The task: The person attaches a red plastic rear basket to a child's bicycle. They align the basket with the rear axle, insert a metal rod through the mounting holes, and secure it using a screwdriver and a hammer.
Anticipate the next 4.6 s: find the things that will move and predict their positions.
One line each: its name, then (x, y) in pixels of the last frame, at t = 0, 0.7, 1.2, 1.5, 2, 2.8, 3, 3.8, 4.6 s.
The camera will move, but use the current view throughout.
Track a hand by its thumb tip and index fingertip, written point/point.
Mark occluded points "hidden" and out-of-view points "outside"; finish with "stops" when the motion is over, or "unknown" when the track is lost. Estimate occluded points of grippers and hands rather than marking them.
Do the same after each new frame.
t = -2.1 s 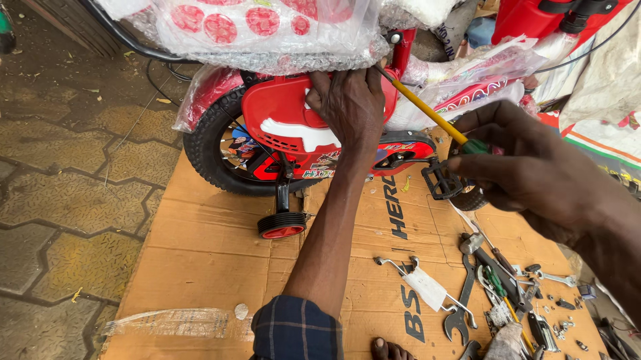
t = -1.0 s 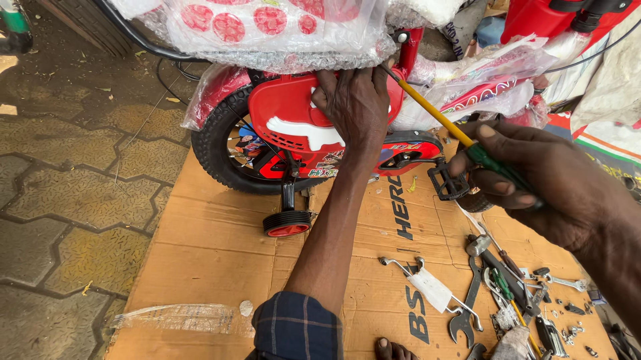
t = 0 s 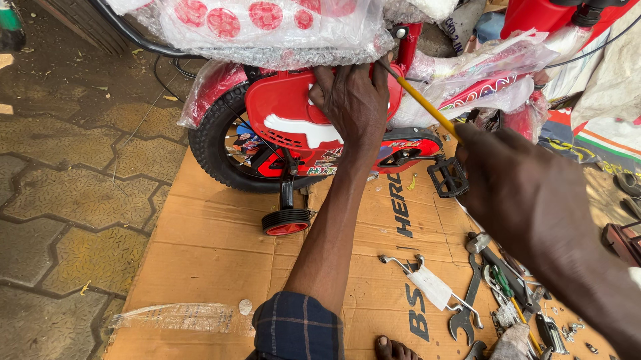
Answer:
yellow screwdriver with green handle: (449, 127) (471, 104) (476, 108) (470, 112) (469, 107) (479, 112) (478, 108) (440, 175) (441, 150)
left hand: (387, 56)/(374, 61) (383, 61)/(373, 62) (387, 58)/(373, 63) (385, 60)/(374, 64) (384, 58)/(373, 65) (387, 61)/(374, 61) (385, 61)/(375, 60) (385, 107)/(383, 83) (390, 119)/(395, 103)
right hand: (472, 160)/(462, 134) (471, 136)/(489, 106) (498, 105)/(478, 128) (480, 120)/(454, 129) (490, 128)/(480, 107) (503, 111)/(494, 118) (492, 121)/(485, 119) (460, 205)/(452, 191) (464, 195)/(482, 175)

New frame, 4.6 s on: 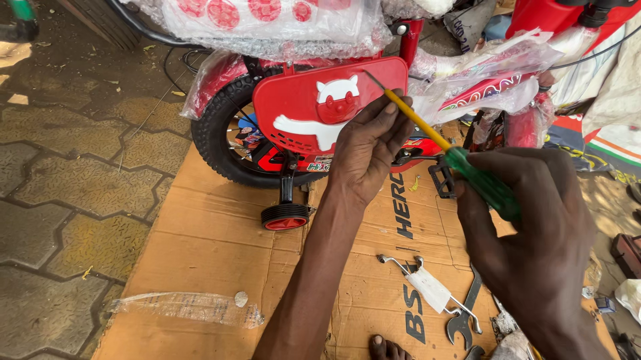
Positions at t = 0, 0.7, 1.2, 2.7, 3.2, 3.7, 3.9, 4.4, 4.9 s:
yellow screwdriver with green handle: (439, 140) (415, 143) (417, 143) (111, 249) (105, 251) (86, 248) (76, 243) (79, 238) (75, 237)
steel hammer with black handle: hidden hidden hidden hidden hidden (355, 284) (274, 279) (133, 192) (116, 166)
left hand: (390, 111)/(396, 95) (388, 111)/(402, 99) (394, 115)/(411, 98) (113, 253)/(115, 243) (101, 250)/(103, 239) (81, 266)/(72, 265) (76, 258)/(68, 258) (75, 264)/(63, 255) (78, 258)/(64, 253)
right hand: (459, 181)/(476, 160) (446, 221)/(420, 194) (436, 222)/(418, 194) (443, 240)/(450, 226) unknown

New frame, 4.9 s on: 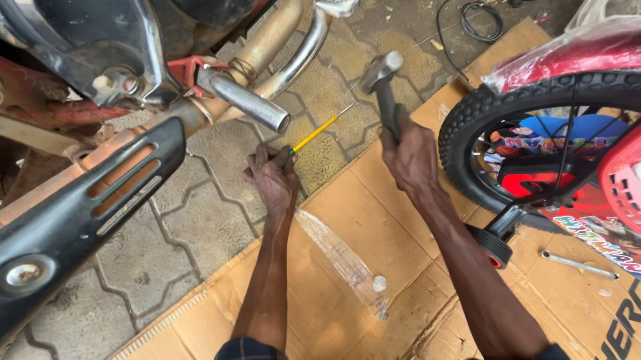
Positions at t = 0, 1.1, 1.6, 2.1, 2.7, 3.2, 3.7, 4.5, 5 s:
yellow screwdriver with green handle: (304, 142) (304, 144) (306, 140) (311, 140) (428, 242) outside outside outside outside
steel hammer with black handle: (388, 108) (366, 123) (392, 232) (397, 244) outside outside stops
left hand: (297, 159)/(292, 150) (296, 158)/(293, 149) (295, 155)/(291, 149) (295, 147)/(296, 159) (443, 295)/(455, 284) outside outside outside outside
right hand: (384, 134)/(396, 112) (374, 138)/(382, 113) (388, 239)/(389, 226) (394, 256)/(394, 241) outside outside outside outside outside

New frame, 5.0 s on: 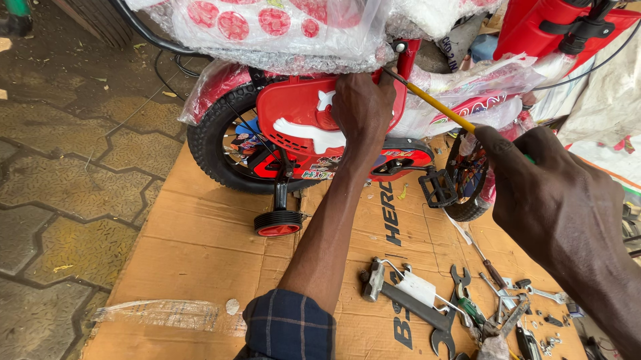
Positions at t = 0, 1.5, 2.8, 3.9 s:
left hand: (395, 70)/(372, 78) (386, 71)/(374, 90) stops
right hand: (507, 171)/(482, 131) (473, 144)/(479, 116) (468, 142)/(475, 121) (474, 139)/(481, 124)

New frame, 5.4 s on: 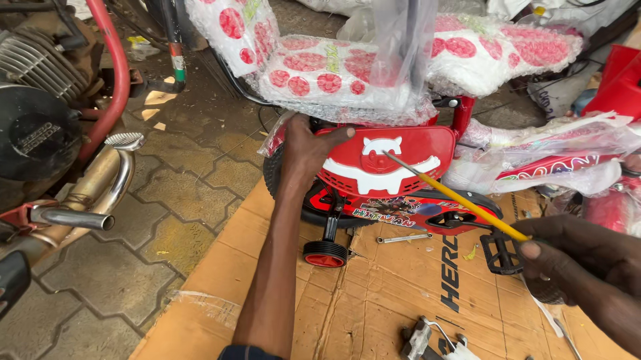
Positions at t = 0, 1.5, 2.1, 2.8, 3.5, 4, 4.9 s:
yellow screwdriver with green handle: (496, 222) (368, 207) (358, 224) (363, 222) stops
right hand: (533, 249)/(521, 236) (367, 256)/(376, 228) (373, 249)/(360, 238) (381, 245)/(365, 244) (373, 251)/(370, 247) (373, 251)/(371, 243) (378, 249)/(365, 239)

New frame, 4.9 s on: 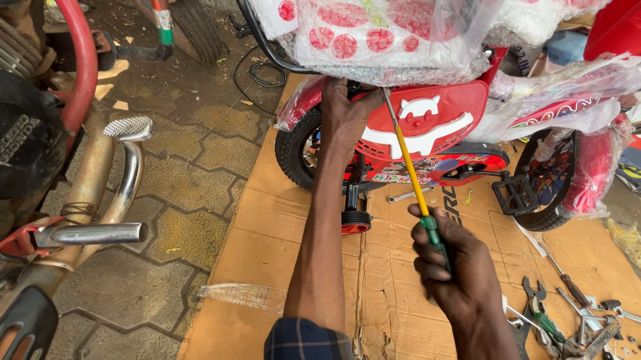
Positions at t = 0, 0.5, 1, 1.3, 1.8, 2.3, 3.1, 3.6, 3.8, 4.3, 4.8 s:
left hand: (389, 92)/(378, 77) (389, 93)/(375, 74) (389, 93)/(376, 76) (387, 93)/(375, 77) (387, 94)/(375, 74) (386, 95)/(376, 77) (381, 98)/(370, 76) (373, 102)/(370, 91) (376, 102)/(372, 94) (380, 99)/(370, 85) (384, 96)/(371, 86)
right hand: (440, 213)/(416, 205) (444, 210)/(415, 203) (442, 215)/(428, 200) (440, 220)/(438, 209) (419, 224)/(429, 213) (424, 222)/(427, 209) (444, 210)/(420, 206) (444, 205)/(418, 202) (422, 216)/(426, 205) (421, 222)/(429, 202) (426, 218)/(427, 204)

